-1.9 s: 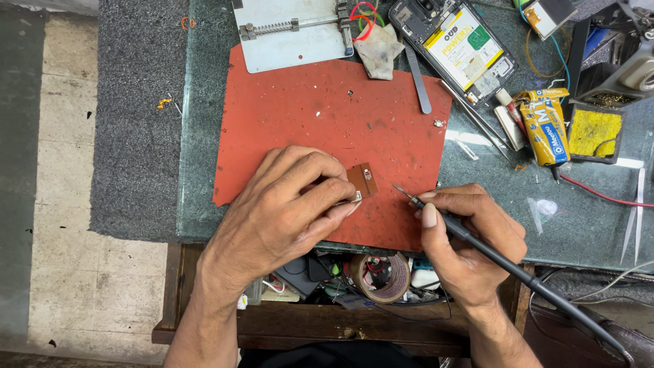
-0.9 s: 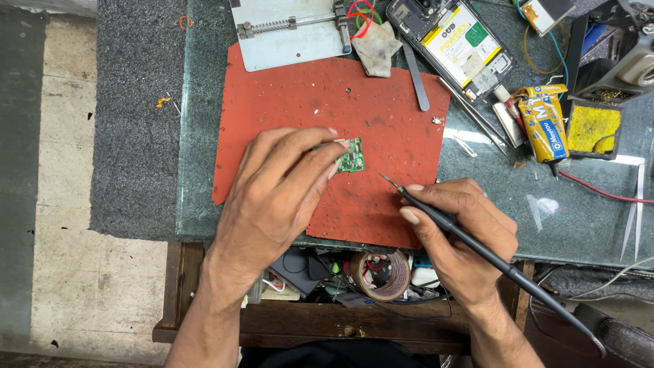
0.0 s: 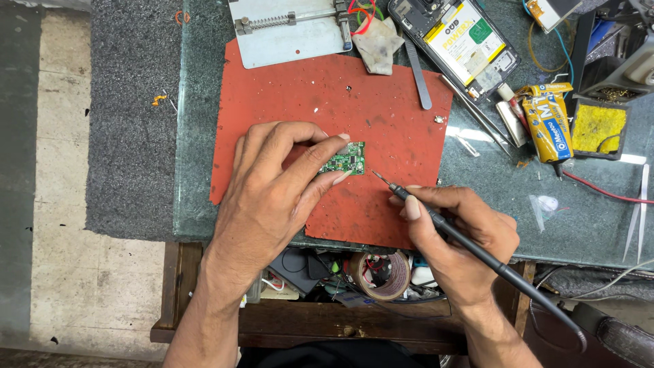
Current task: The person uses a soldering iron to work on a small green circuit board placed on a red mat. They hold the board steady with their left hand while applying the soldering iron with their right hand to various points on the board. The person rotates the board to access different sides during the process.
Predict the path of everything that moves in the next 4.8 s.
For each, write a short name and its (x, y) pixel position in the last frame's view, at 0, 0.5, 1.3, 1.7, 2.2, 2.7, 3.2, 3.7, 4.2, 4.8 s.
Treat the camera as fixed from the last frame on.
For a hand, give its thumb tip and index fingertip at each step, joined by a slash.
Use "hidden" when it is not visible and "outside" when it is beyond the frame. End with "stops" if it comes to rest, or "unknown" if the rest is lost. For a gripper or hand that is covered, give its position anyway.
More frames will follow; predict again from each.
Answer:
black soldering iron: (482, 256) (473, 248) (472, 246) (475, 250) (471, 258) stops
right hand: (409, 200)/(415, 191) (401, 198)/(407, 185) (400, 201)/(406, 188) (404, 198)/(409, 189) (398, 206)/(405, 192) stops

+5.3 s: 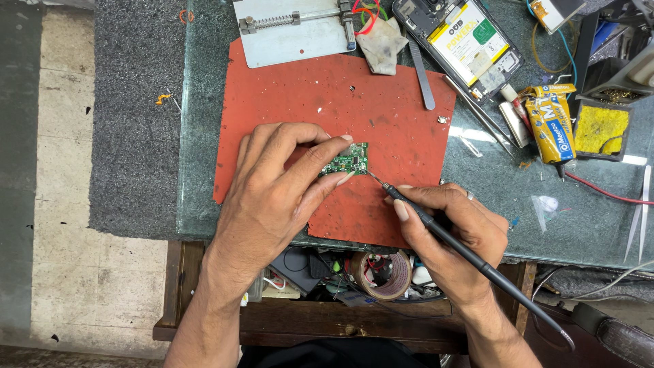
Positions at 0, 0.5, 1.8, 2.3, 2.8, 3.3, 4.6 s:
left hand: (345, 186)/(345, 146) (345, 185)/(346, 144) (346, 185)/(346, 144) (345, 185)/(345, 145) (345, 186)/(345, 144) (346, 187)/(346, 146) (353, 177)/(340, 127)

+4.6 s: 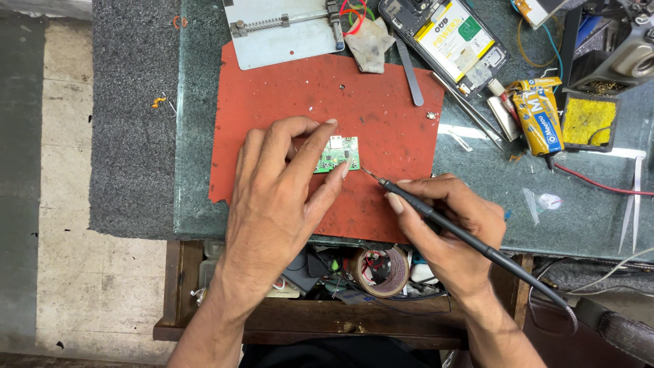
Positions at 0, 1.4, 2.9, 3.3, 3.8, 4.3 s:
black soldering iron: (471, 241) (431, 272) (421, 275) stops
left hand: (344, 172)/(330, 123) (338, 174)/(357, 139) stops
right hand: (397, 198)/(408, 185) (374, 209)/(390, 205) stops

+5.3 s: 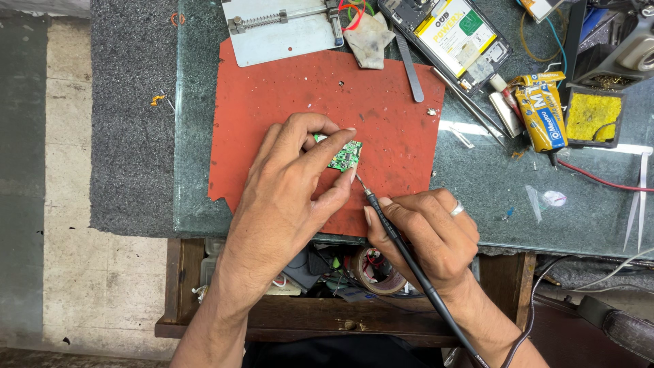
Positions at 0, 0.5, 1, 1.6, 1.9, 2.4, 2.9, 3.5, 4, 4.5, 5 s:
small green circuit board: (342, 153) (343, 153) (344, 153) (346, 153) (345, 154) (347, 154) (345, 154) (345, 155) (345, 156) (335, 156) (330, 160)
black soldering iron: (420, 275) (420, 274) (420, 273) (421, 274) (421, 274) (421, 274) (420, 273) (421, 273) (421, 274) (434, 272) (501, 244)
left hand: (355, 180)/(355, 137) (354, 184)/(355, 136) (355, 186)/(355, 136) (356, 187)/(357, 136) (356, 186)/(357, 135) (332, 156)/(345, 132) (334, 157)/(344, 133) (334, 157)/(345, 135) (334, 156)/(343, 135) (327, 194)/(323, 149) (345, 198)/(324, 136)
right hand: (369, 206)/(384, 205) (369, 207)/(384, 206) (369, 206)/(384, 205) (370, 208)/(385, 205) (371, 208)/(386, 205) (370, 207)/(386, 207) (368, 210)/(387, 208) (368, 210)/(387, 208) (370, 208)/(388, 207) (387, 207)/(406, 203) (415, 198)/(419, 184)

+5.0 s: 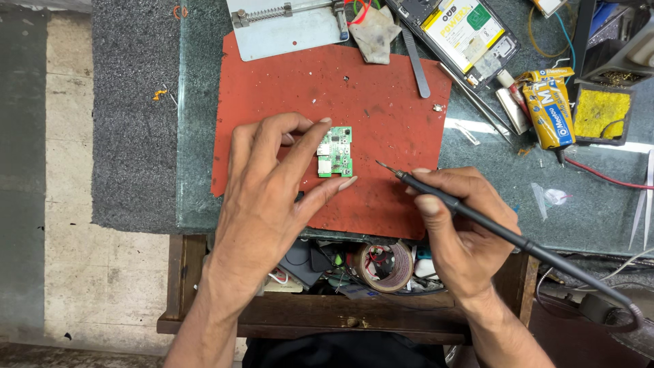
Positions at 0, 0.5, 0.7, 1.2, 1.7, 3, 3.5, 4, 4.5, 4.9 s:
small green circuit board: (334, 152) (350, 157) stops
black soldering iron: (508, 236) (475, 236) (461, 234) (453, 232) (451, 233) stops
left hand: (349, 191)/(328, 128) (366, 197)/(345, 131) (362, 193)/(344, 132) (362, 193)/(347, 136) (362, 190)/(349, 133) (363, 190)/(353, 134) (362, 190)/(353, 133) (361, 189)/(353, 132) (363, 190)/(351, 134) (364, 191)/(348, 134)
right hand: (421, 190)/(424, 176) (403, 179)/(412, 166) (399, 180)/(408, 166) (394, 180)/(399, 163) (394, 181)/(398, 164) (391, 183)/(397, 165) (393, 184)/(399, 168) (391, 181)/(397, 165) (399, 177)/(407, 162) (393, 182)/(400, 167)

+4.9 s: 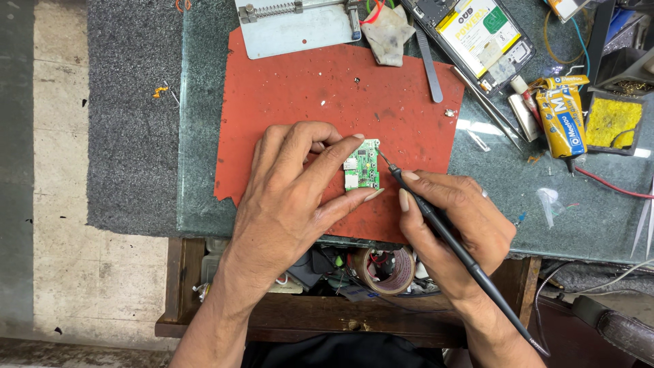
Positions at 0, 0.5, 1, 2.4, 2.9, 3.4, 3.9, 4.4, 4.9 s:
black soldering iron: (462, 254) (462, 252) (461, 252) (476, 261) (481, 267) (492, 263) (474, 269) stops
left hand: (373, 201)/(359, 143) (372, 200)/(359, 141) (372, 200)/(361, 140) (370, 214)/(364, 155) (359, 212)/(370, 168) (363, 208)/(376, 146) (366, 202)/(366, 147) stops
right hand: (403, 193)/(412, 178) (404, 192)/(410, 177) (403, 192)/(410, 178) (422, 198)/(432, 192) (426, 204)/(435, 198) (431, 203)/(436, 195) (413, 208)/(418, 199) stops

